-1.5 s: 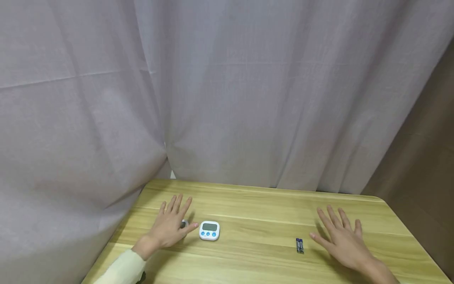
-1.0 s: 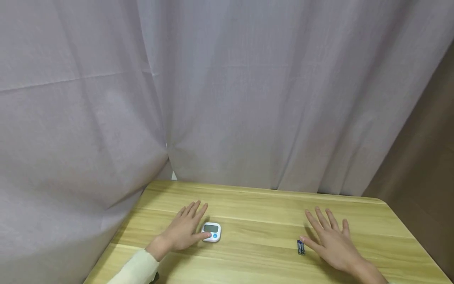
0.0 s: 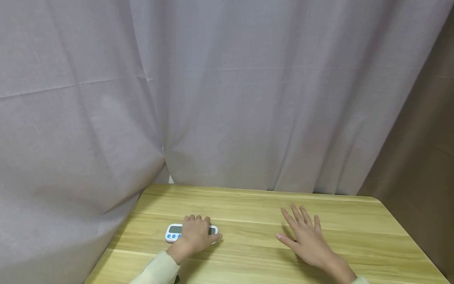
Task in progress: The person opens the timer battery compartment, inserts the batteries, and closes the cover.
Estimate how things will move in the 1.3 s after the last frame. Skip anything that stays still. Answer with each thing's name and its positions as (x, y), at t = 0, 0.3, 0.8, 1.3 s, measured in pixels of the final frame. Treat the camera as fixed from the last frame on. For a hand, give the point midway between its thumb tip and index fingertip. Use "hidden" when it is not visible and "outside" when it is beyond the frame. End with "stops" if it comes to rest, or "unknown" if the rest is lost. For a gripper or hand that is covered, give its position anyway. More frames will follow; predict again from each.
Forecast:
white digital timer: (211, 232) (212, 232) (218, 222) (221, 206)
left hand: (223, 228) (224, 231) (229, 221) (234, 203)
right hand: (287, 219) (282, 219) (275, 219) (269, 218)

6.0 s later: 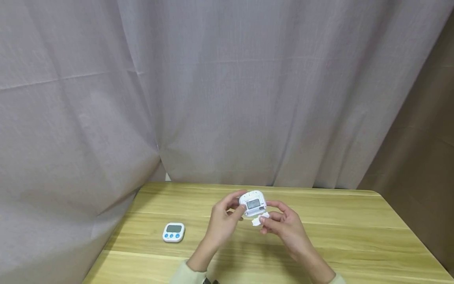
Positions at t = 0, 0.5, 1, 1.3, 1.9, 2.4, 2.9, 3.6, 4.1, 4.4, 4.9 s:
white digital timer: (253, 204) (245, 199) (243, 199) (242, 199) (247, 202) (249, 204) (248, 203) (250, 204) (251, 205) stops
white battery cover: (260, 219) (290, 208) (295, 210) (291, 220) (279, 233) (279, 238) stops
dark blue AAA battery: hidden (296, 244) (296, 244) (296, 244) (296, 244) (296, 244) (296, 244) (295, 241) (293, 239) (292, 238) (290, 225)
left hand: (253, 199) (247, 195) (243, 194) (243, 194) (246, 197) (249, 199) (248, 197) (250, 198) (251, 199) stops
right hand: (269, 210) (298, 203) (303, 207) (299, 216) (287, 228) (287, 231) (297, 240) (302, 243) (300, 242) (300, 238) (298, 227)

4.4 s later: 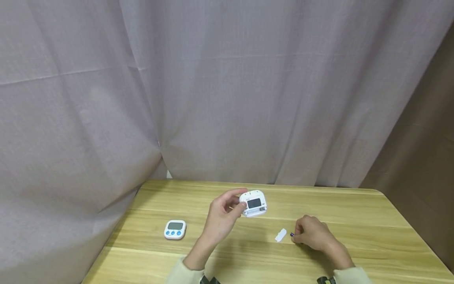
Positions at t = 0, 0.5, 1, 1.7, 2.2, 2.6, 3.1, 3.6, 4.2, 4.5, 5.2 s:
white digital timer: (253, 204) (254, 204) (256, 205) (257, 207) (258, 208) (260, 210) (262, 212) (264, 212) (265, 212) (265, 213) (267, 216)
dark blue AAA battery: (293, 236) (292, 223) (286, 215) (281, 210) (273, 213) (270, 216) (269, 222) (268, 221) (268, 219) (268, 221) (269, 224)
left hand: (253, 197) (255, 198) (256, 199) (258, 201) (260, 202) (262, 204) (265, 206) stops
right hand: (301, 236) (299, 225) (290, 212) (288, 207) (283, 214) (277, 214) (272, 221) (271, 221) (273, 211) stops

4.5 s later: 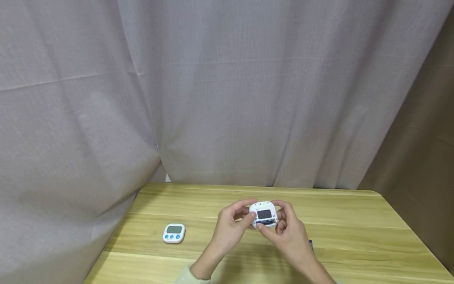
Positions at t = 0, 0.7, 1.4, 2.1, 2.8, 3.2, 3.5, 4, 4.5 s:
right hand: (271, 213) (271, 216) (272, 216) (273, 211) (286, 229) (286, 238) stops

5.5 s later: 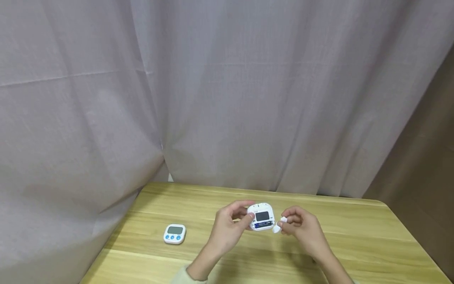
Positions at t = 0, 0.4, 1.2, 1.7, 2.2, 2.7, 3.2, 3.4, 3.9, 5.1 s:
white battery cover: (279, 225) (279, 220) (268, 224) (266, 225) (265, 225) (264, 231) (265, 232) (265, 231) (266, 228) hidden
left hand: (263, 209) (260, 206) (263, 208) (264, 209) (264, 209) (265, 212) (269, 221) (269, 221) (271, 218) (271, 217)
right hand: (287, 220) (287, 215) (278, 219) (276, 218) (276, 213) (273, 220) (277, 219) (276, 219) (277, 216) (270, 220)

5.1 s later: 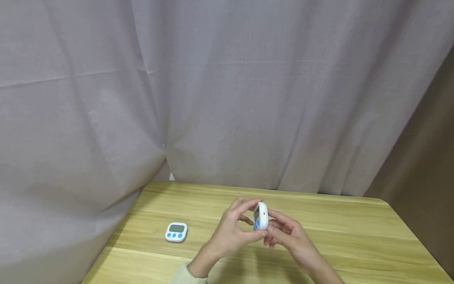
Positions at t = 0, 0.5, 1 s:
white digital timer: (261, 216) (249, 219) (248, 223)
left hand: (272, 215) (263, 217) (258, 222)
right hand: (271, 218) (269, 221) (261, 226)

